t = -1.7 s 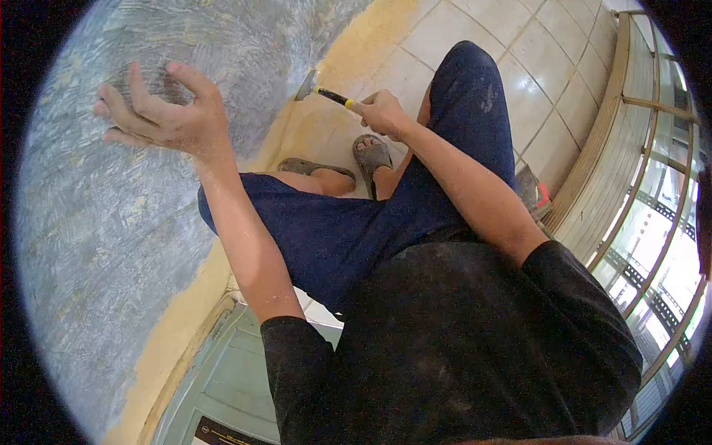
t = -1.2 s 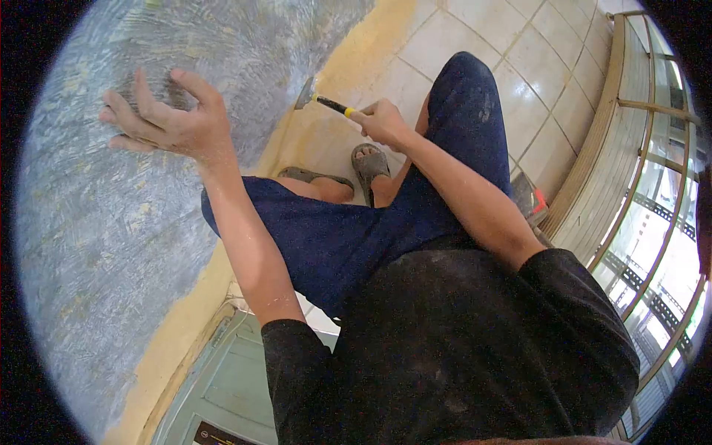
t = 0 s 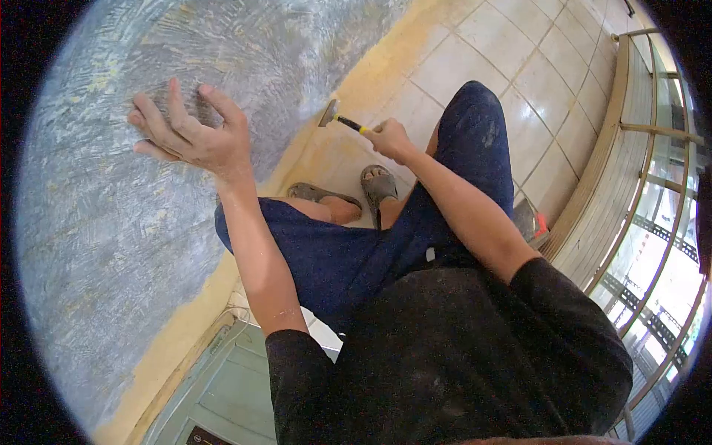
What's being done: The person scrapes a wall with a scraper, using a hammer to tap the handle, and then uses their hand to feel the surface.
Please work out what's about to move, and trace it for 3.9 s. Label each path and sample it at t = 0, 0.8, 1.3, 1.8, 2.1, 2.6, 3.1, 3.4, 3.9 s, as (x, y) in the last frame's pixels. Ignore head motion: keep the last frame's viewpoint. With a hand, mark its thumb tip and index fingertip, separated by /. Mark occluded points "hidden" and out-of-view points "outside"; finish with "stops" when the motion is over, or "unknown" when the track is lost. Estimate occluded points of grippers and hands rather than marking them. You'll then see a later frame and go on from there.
scraper with black and yellow handle: (350, 123) (354, 118) (356, 114) (365, 102) (370, 94) (368, 97) (376, 90) (380, 89) (384, 88)
left hand: (208, 86)/(179, 78) (206, 80)/(174, 75) (212, 87)/(182, 78) (210, 85)/(182, 77) (213, 83)/(183, 76) (211, 79)/(183, 71) (211, 91)/(190, 86) (217, 96)/(198, 98) (352, 73)/(339, 71)
right hand: (363, 134)/(374, 149) (371, 129)/(382, 142) (369, 127)/(381, 143) (375, 110)/(383, 120) (385, 101)/(397, 117) (378, 104)/(388, 115) (390, 102)/(395, 110) (394, 98)/(405, 113) (396, 98)/(404, 108)

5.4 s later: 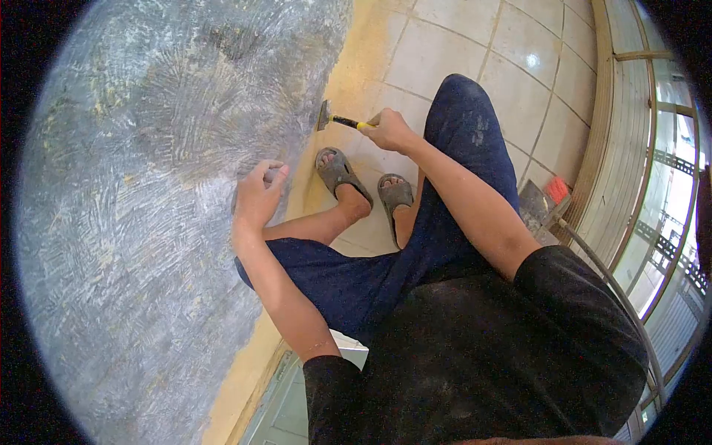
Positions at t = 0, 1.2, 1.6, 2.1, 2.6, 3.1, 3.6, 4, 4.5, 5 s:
left hand: (285, 170)/(279, 168) (288, 163)/(281, 163) (285, 172)/(278, 170) (296, 157)/(291, 157) (285, 174)/(279, 173) (290, 160)/(283, 161) (289, 162)/(283, 161) (289, 154)/(284, 154) (290, 156)/(285, 156) (275, 149)/(269, 148)
right hand: (362, 130)/(371, 134) (362, 135)/(372, 140) (367, 131)/(377, 135) (366, 132)/(374, 130) (355, 136)/(365, 139) (361, 126)/(375, 130) (367, 118)/(379, 124) (356, 125)/(369, 128) (369, 116)/(378, 115) (356, 117)/(368, 116)

